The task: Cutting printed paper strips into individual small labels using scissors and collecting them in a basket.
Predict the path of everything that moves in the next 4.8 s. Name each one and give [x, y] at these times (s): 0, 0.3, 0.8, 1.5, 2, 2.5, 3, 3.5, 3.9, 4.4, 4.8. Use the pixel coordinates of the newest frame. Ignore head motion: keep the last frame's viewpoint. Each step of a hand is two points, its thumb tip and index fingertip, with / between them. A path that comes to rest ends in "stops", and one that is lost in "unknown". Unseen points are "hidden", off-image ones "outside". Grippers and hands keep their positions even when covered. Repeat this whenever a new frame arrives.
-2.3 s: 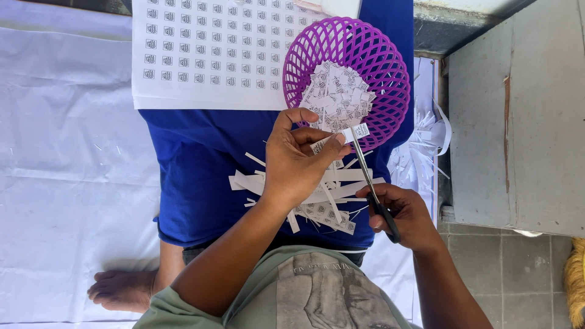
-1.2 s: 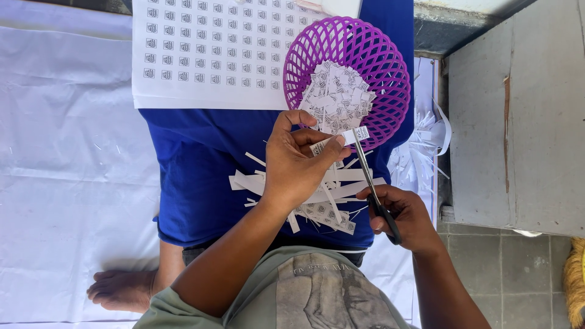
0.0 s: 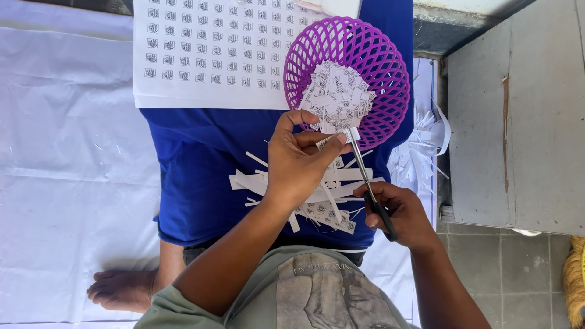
black-handled scissors: [370, 190] [370, 190] [361, 201] [358, 204] [365, 190] [363, 195] [364, 198] [339, 210] [327, 205] [325, 201] [333, 207]
short printed label strip: [337, 139] [337, 139] [330, 152] [334, 149] [336, 137] [337, 138] [342, 144] hidden hidden hidden hidden
left hand: [340, 140]/[318, 122] [341, 139]/[319, 122] [322, 158]/[306, 140] [325, 159]/[304, 142] [333, 143]/[312, 129] [333, 146]/[312, 128] [336, 151]/[314, 131] [328, 116]/[340, 111] [300, 121]/[310, 115] [255, 200]/[244, 177] [249, 195]/[242, 181]
right hand: [364, 224]/[360, 195] [364, 223]/[360, 196] [357, 234]/[353, 206] [353, 239]/[345, 207] [356, 220]/[355, 196] [354, 226]/[352, 198] [355, 227]/[354, 201] [335, 237]/[343, 214] [334, 229]/[339, 211] [328, 231]/[343, 202] [342, 230]/[349, 208]

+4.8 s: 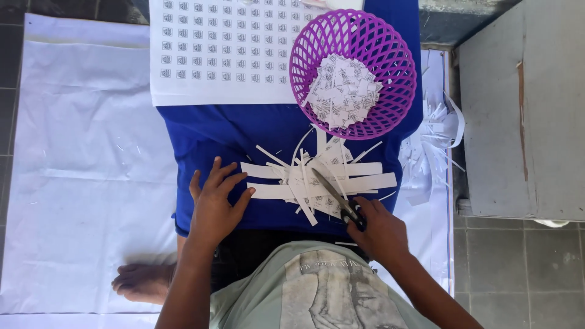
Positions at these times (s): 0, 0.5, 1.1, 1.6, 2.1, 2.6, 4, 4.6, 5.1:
black-handled scissors: [343, 202] [296, 144] [299, 105] stops
blue cloth: [277, 133] [277, 133] [277, 133] [277, 133] [273, 136] [277, 168] [266, 177] [272, 165] [288, 158]
left hand: [253, 190]/[246, 177] [224, 181]/[183, 171] [196, 201]/[192, 203] [172, 198]/[168, 208] [128, 206]/[127, 204] [107, 262]/[102, 257] [48, 245]/[52, 238] outside [31, 252]/[32, 246]
right hand: [350, 224]/[357, 201] [298, 162]/[308, 142] [304, 153]/[314, 140] [397, 214]/[381, 212] [432, 209]/[424, 206] [485, 221]/[477, 221] [512, 227]/[504, 226] [521, 226]/[503, 208] [532, 234]/[506, 214]

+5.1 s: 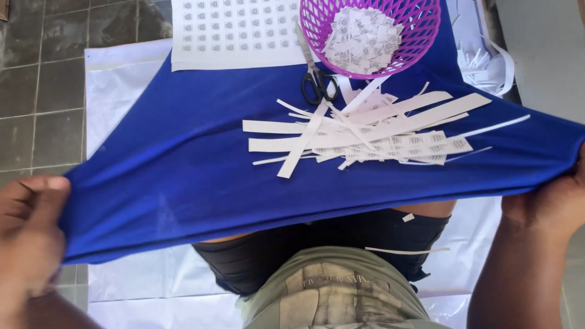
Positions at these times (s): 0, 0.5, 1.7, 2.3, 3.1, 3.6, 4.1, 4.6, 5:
blue cloth: [279, 105] [288, 83] [292, 85] stops
wide blank paper strip: [370, 133] [370, 133] [370, 133] [370, 133] [370, 133] [357, 138] [330, 105] [315, 66] [333, 66]
left hand: [54, 187]/[57, 184] [138, 173]/[141, 175] [187, 108]/[179, 100] [290, 114]/[286, 103] [263, 118]/[267, 118] [276, 156]/[277, 155] [265, 106]/[261, 106] [244, 89]/[241, 89] [265, 122]/[260, 110]
right hand: outside/[555, 129] [540, 155]/[534, 162] [455, 89]/[461, 88] [328, 65]/[326, 57] [337, 116]/[335, 109] [341, 168]/[341, 151] [360, 124]/[362, 127] [378, 100]/[385, 82] [384, 160]/[385, 151]

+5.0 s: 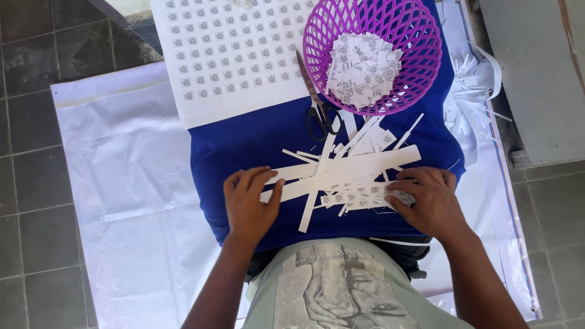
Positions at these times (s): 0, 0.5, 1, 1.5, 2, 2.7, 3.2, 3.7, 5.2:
blue cloth: [299, 130] [299, 130] [303, 126] [308, 124] [319, 121] [334, 128] [337, 127] [344, 124] [295, 131]
left hand: [282, 182]/[276, 174] [307, 197]/[302, 190] [282, 186]/[277, 181] [260, 184]/[254, 179] [274, 174]/[269, 168] [378, 201]/[389, 194] [387, 204]/[395, 196] [411, 238]/[399, 193] [371, 261]/[373, 240]
right hand: [390, 196]/[390, 187] [472, 184]/[483, 183] [498, 177]/[491, 182] [487, 129]/[490, 131] [484, 121]/[489, 119] [514, 102]/[516, 99] [551, 113]/[557, 113] [543, 123]/[540, 126] [497, 189]/[511, 176]

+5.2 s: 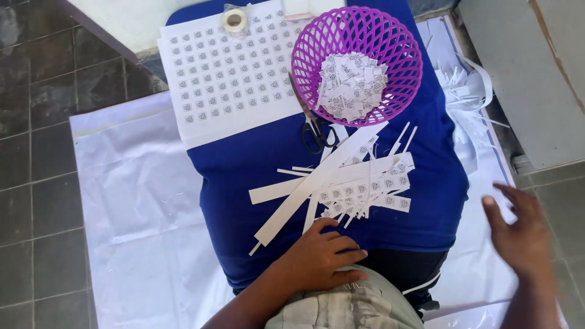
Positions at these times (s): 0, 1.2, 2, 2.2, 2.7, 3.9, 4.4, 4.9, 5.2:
long printed label strip: [364, 188] [364, 188] [364, 188] [364, 188] [364, 188] [364, 188] [338, 192] [318, 186] [305, 186]
second long printed label strip: [372, 200] [372, 200] [372, 200] [372, 200] hidden hidden hidden [322, 184] [309, 195]
left hand: [364, 278]/[365, 256] [319, 212]/[312, 203] [305, 207]/[308, 197] [315, 213]/[309, 201] [289, 199]/[286, 188] [295, 202]/[295, 195] [296, 203]/[296, 195] [314, 215]/[312, 220] [310, 190]/[307, 201]
right hand: [485, 202]/[497, 188] [514, 176]/[511, 155] [505, 179]/[498, 167] [412, 169]/[412, 172] [367, 228]/[363, 212] [347, 206]/[344, 199] [349, 202]/[347, 185] [327, 206]/[329, 182] [322, 205]/[320, 186]

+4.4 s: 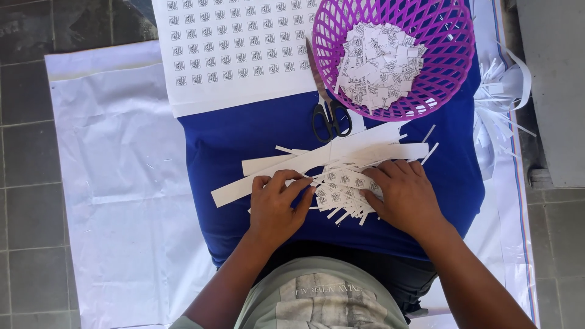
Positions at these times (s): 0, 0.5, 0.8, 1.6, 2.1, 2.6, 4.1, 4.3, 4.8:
black-handled scissors: [324, 99] [324, 99] [324, 99] [324, 99] [324, 99] [322, 101] [344, 192] stops
long printed label strip: [362, 183] [350, 181] [335, 180] [332, 162] [288, 134] [257, 88] [300, 90] [306, 86] [313, 89]
second long printed label strip: hidden [348, 174] [333, 186] [355, 204] [355, 204] [355, 204] hidden hidden hidden
left hand: [312, 188]/[313, 179] [334, 205]/[328, 208] [331, 178]/[326, 188] [336, 187]/[331, 186] [297, 157]/[295, 154] [275, 123]/[271, 113] [323, 130]/[314, 106] [328, 136]/[321, 117] [328, 136]/[320, 117]
right hand: [367, 190]/[367, 171] [347, 196]/[353, 171] [341, 194]/[342, 174] [341, 172]/[334, 164] [338, 131]/[343, 115] [323, 129]/[338, 119] [360, 252]/[344, 219] [358, 246]/[345, 221] [360, 246]/[347, 221]

